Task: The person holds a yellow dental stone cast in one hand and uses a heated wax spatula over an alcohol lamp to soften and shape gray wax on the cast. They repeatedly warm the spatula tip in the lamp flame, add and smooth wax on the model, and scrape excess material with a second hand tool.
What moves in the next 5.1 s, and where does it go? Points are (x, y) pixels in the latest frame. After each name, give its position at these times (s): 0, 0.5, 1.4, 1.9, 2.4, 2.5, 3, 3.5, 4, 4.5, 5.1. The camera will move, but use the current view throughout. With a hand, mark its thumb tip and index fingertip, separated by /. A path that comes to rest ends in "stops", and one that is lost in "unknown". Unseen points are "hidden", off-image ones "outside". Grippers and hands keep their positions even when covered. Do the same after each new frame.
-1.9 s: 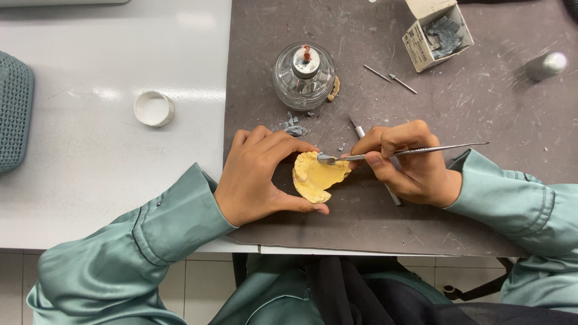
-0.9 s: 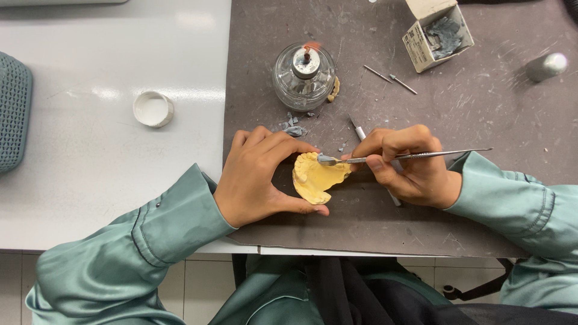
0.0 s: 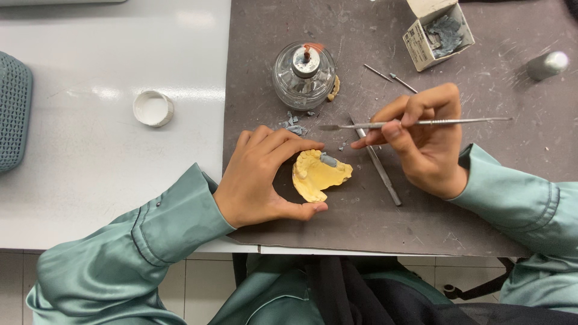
yellow dental stone cast: (319, 174) (320, 163) (295, 143) (291, 141) (296, 143) (298, 148) (301, 152) (303, 152) stops
metal wax spatula: (415, 123) (386, 66) (376, 74) (378, 71) (395, 159) (390, 167) (387, 174) (388, 174) (391, 180) (392, 179) (390, 183)
left hand: (320, 215)/(317, 151) (314, 191)/(311, 144) (295, 156)/(301, 109) (273, 138)/(293, 105) (289, 153)/(303, 112) (295, 161)/(309, 119) (305, 172)/(318, 125) (307, 173)/(320, 126) (310, 173)/(320, 128) (307, 172)/(317, 127) (298, 164)/(311, 122)
right hand: (390, 126)/(409, 112) (413, 74)/(398, 65) (399, 79)/(374, 69) (403, 78)/(377, 64) (365, 163)/(380, 156) (360, 168)/(378, 163) (351, 170)/(372, 170) (351, 168)/(369, 169) (351, 169)/(373, 171) (354, 169)/(375, 170) (355, 172)/(376, 175)

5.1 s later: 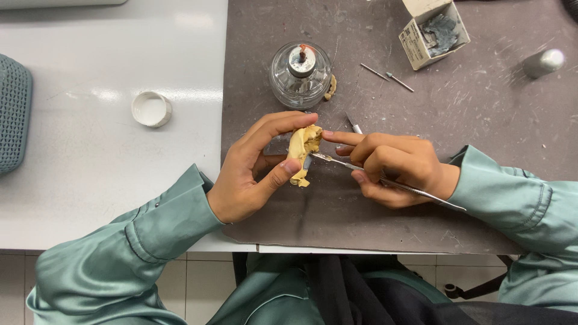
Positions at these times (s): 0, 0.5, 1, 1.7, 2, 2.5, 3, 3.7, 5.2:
left hand: (296, 163)/(308, 122) (298, 165)/(311, 122) (302, 168)/(313, 123) (308, 174)/(316, 126) (307, 176)/(316, 128) (308, 177)/(315, 129) (301, 172)/(313, 126) (281, 149)/(302, 117) (283, 151)/(304, 114)
right hand: (354, 171)/(375, 174) (351, 175)/(376, 177) (349, 175)/(368, 178) (351, 173)/(373, 177) (351, 173)/(372, 176) (351, 174)/(369, 177) (355, 173)/(379, 177) (354, 178)/(375, 181) (363, 181)/(375, 181)

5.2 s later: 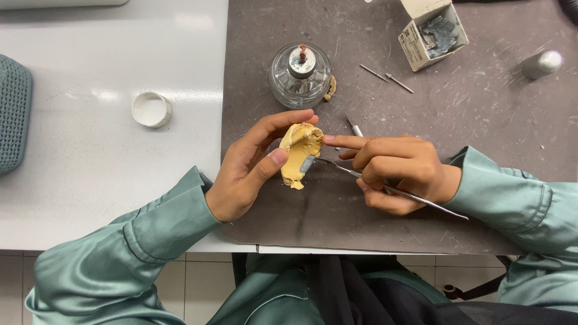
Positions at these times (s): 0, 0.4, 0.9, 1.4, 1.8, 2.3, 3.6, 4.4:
metal wax spatula: (390, 188) (400, 151) (378, 110) (371, 104) (361, 107) (385, 181) (388, 186) (390, 187)
left hand: (283, 152)/(304, 115) (279, 145)/(303, 117) (296, 163)/(305, 122) (300, 182)/(306, 126) (301, 193)/(309, 127) (306, 191)/(308, 121) (306, 188)/(309, 115) (308, 189)/(312, 115)
right hand: (362, 182)/(375, 182) (372, 142)/(389, 137) (382, 117)/(373, 104) (376, 125)/(360, 101) (368, 127)/(348, 97) (358, 175)/(372, 174) (355, 179)/(379, 181) (355, 180)/(378, 182)

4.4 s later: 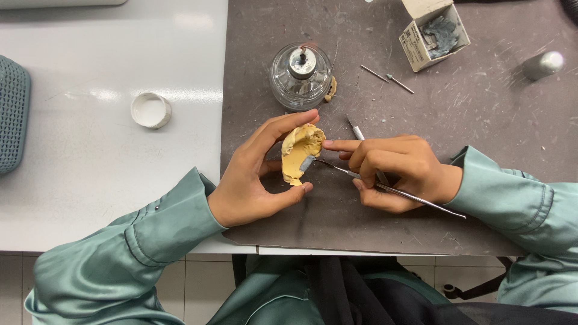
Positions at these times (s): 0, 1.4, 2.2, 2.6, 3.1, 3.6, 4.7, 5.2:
yellow dental stone cast: (302, 153) (302, 152) (301, 153) (293, 163) (294, 169) (306, 172) (308, 178) (312, 180)
metal wax spatula: (390, 188) (392, 186) (402, 171) (383, 115) (362, 107) (363, 96) stops
left hand: (308, 189)/(312, 115) (310, 189)/(311, 114) (315, 193)/(308, 118) (318, 202)/(308, 130) (319, 211)/(313, 140) (302, 202)/(324, 136) (304, 220)/(321, 154) (305, 218)/(322, 159)
right hand: (355, 180)/(378, 182) (359, 176)/(377, 180) (371, 157)/(383, 158) (388, 128)/(381, 109) (370, 128)/(356, 104) (372, 124)/(359, 93) (372, 122)/(358, 91) (371, 123)/(355, 96)

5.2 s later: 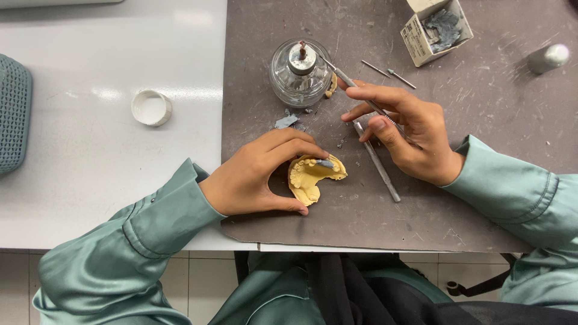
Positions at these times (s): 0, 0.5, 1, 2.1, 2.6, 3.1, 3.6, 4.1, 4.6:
yellow dental stone cast: (313, 177) (316, 176) (316, 174) (321, 190) (320, 188) (315, 177) stops
metal wax spatula: (362, 94) (362, 95) (360, 95) (356, 155) (370, 144) (409, 129) (414, 161) (408, 163) (409, 167)
left hand: (307, 215)/(323, 156) (307, 214)/(327, 151) (310, 213)/(329, 149) (313, 230)/(335, 171) (312, 225)/(334, 163) (315, 217)/(319, 154) (319, 213)/(321, 152) stops
right hand: (372, 120)/(357, 92) (372, 120)/(357, 91) (374, 120)/(358, 92) (342, 160)/(351, 152) (364, 149)/(369, 133) (386, 137)/(389, 124) (371, 162)/(392, 147) (365, 165)/(384, 150) (363, 168)/(383, 155)

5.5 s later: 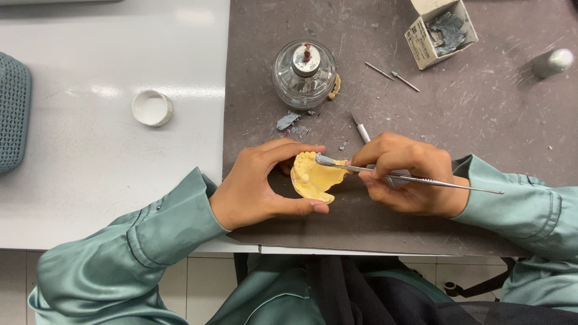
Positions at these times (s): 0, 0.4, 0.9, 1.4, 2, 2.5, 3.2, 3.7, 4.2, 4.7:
left hand: (321, 214)/(322, 150) (322, 216)/(322, 150) (323, 221)/(319, 151) (323, 218)/(318, 139) stops
right hand: (362, 175)/(378, 164) (362, 170)/(381, 160) (370, 169)/(396, 157) (361, 173)/(382, 164) (356, 173)/(376, 165) (359, 173)/(376, 166) (360, 175)/(377, 170) (357, 175)/(374, 168) (357, 174)/(372, 167) (360, 174)/(377, 169)

